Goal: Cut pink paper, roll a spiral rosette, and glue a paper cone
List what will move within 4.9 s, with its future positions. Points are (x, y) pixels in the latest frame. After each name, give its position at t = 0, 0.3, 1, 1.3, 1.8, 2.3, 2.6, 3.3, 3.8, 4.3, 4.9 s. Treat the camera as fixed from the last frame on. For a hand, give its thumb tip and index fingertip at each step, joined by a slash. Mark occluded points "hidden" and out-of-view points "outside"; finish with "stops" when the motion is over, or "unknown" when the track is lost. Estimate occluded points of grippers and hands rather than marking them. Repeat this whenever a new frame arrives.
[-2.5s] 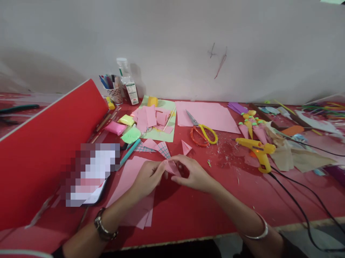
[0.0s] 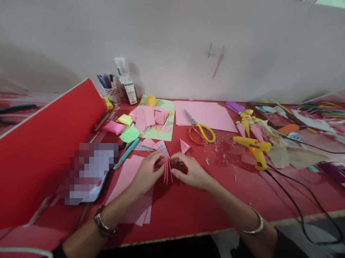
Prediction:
folded pink paper triangle: (168, 169) (169, 169) (169, 172) (186, 152) (166, 162) (171, 170) (172, 173) (171, 171) (173, 171) (173, 172) (176, 173)
folded pink paper triangle: (184, 146) (184, 146) (184, 146) (184, 146) (184, 146) (183, 147) (183, 149) (174, 144) stops
left hand: (168, 163)/(170, 164) (166, 164)/(169, 164) (171, 169)/(172, 174) (166, 164)/(170, 163) (170, 167)/(169, 154) (173, 172)/(175, 167) (174, 179)/(178, 169) (176, 174)/(173, 161) (170, 173)/(171, 161) (171, 177)/(173, 169) (170, 175)/(175, 168)
right hand: (171, 172)/(169, 165) (171, 172)/(169, 165) (175, 169)/(170, 171) (192, 149)/(192, 154) (174, 160)/(172, 163) (191, 149)/(182, 142) (191, 145)/(177, 147) (188, 142)/(187, 145) (175, 120)/(167, 120) (168, 122)/(165, 123) (178, 109)/(175, 110)

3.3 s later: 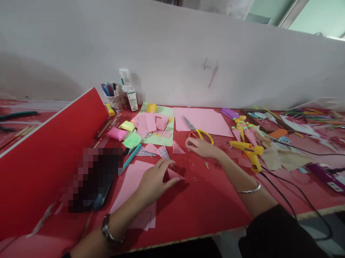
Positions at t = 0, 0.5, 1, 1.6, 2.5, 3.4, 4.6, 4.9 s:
folded pink paper triangle: (174, 175) (176, 175) (176, 176) (179, 176) (172, 168) (172, 168) (164, 161) (164, 164)
thin wooden stick: (168, 125) (168, 125) hidden hidden hidden (179, 126) (188, 161) (190, 162)
left hand: (178, 177)/(175, 166) (172, 177)/(173, 165) (174, 180)/(175, 173) (173, 179)/(177, 172) (168, 164)/(167, 167) (168, 163)/(167, 168) (168, 162)/(165, 167) (171, 166)/(167, 165)
right hand: (188, 147)/(188, 149) (175, 126)/(167, 126) (168, 128)/(165, 129) (179, 117)/(176, 117) (177, 130)/(180, 126) (179, 129)/(179, 127) (182, 166)/(177, 160) (181, 167)/(177, 162)

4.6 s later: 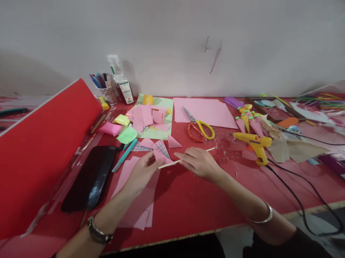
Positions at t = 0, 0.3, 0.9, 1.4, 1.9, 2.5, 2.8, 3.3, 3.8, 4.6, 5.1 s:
folded pink paper triangle: (160, 157) (160, 160) (166, 162) (165, 166) (165, 166) (158, 159) (162, 158) (167, 164) (165, 162) (168, 168) (170, 171)
thin wooden stick: (187, 157) (189, 158) (188, 162) (188, 163) (189, 165) (189, 157) (198, 149) (190, 151) (190, 152) (187, 162) (188, 163)
left hand: (165, 159)/(161, 163) (168, 162)/(164, 161) (171, 167)/(170, 157) (174, 168)/(167, 181) (176, 169)/(161, 182) (164, 158)/(162, 173) (166, 158)/(166, 172) (175, 167)/(164, 186) (172, 163)/(162, 178) (175, 172)/(160, 184) (175, 173)/(172, 184)
right hand: (180, 162)/(175, 156) (179, 163)/(175, 157) (176, 167)/(179, 169) (176, 167)/(180, 169) (175, 172)/(176, 170) (185, 157)/(182, 158) (202, 144)/(194, 150) (191, 146)/(188, 152) (182, 164)/(179, 156) (176, 170)/(175, 168) (175, 172)/(175, 172)

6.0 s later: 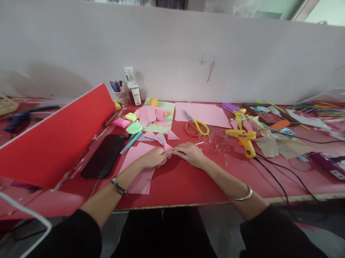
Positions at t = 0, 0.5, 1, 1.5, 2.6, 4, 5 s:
thin wooden stick: (185, 148) (189, 147) (188, 147) (189, 147) (193, 144) (194, 150) (195, 151)
left hand: (176, 151)/(163, 165) (175, 150)/(170, 159) (174, 149)/(169, 164) (174, 149)/(169, 164) (174, 146)/(165, 165) (175, 148)/(168, 167) (176, 149)/(171, 161)
right hand: (172, 154)/(172, 154) (174, 151)/(172, 152) (172, 154)/(173, 154) (175, 152)/(175, 157) (177, 148)/(177, 149) (178, 153)/(177, 156) (177, 154)/(177, 157)

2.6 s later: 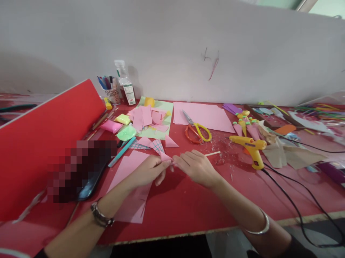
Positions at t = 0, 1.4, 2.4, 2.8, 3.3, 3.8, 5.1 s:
folded pink paper triangle: (166, 158) (166, 162) (167, 164) (174, 171) (171, 168) (173, 173) (164, 156)
thin wooden stick: (195, 157) (196, 163) (196, 164) (190, 168) (195, 165) (190, 170) (199, 154)
left hand: (172, 160)/(162, 184) (174, 162)/(166, 186) (175, 164)/(168, 178) (176, 170)/(166, 175) (174, 168)/(165, 178) (176, 173)/(165, 175) (166, 157)/(160, 157)
right hand: (176, 162)/(175, 161) (176, 166)/(176, 169) (176, 168)/(175, 170) (175, 171)/(177, 180) (175, 169)/(177, 172) (175, 173)/(181, 183) (187, 150)/(186, 153)

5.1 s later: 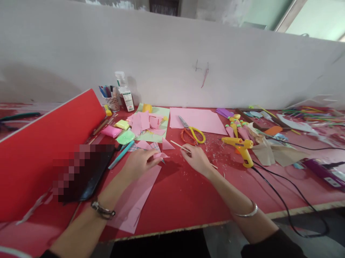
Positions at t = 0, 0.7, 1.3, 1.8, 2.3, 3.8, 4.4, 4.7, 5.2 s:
folded pink paper triangle: (161, 156) (168, 167) stops
folded pink paper triangle: (167, 145) (167, 145) (165, 147) (167, 149) (163, 146) (160, 152) (162, 155) (162, 157) (161, 154)
thin wooden stick: (193, 154) (183, 147) (182, 150) (180, 149) (182, 151) (184, 156) (183, 158) (182, 159) (185, 156)
left hand: (162, 157)/(157, 159) (148, 208)/(150, 180) (145, 189)/(148, 168) (164, 151)/(164, 147) (161, 148)/(161, 156) (167, 156)/(164, 170) (165, 159)/(162, 175) (168, 161)/(159, 177) (167, 154)/(161, 173)
right hand: (182, 152)/(181, 154) (173, 150)/(173, 142) (166, 151)/(169, 152) (171, 149)/(172, 153) (171, 152)/(171, 153) (165, 161)/(167, 161) (167, 159)/(172, 167) (168, 160)/(172, 168) (167, 159)/(168, 162)

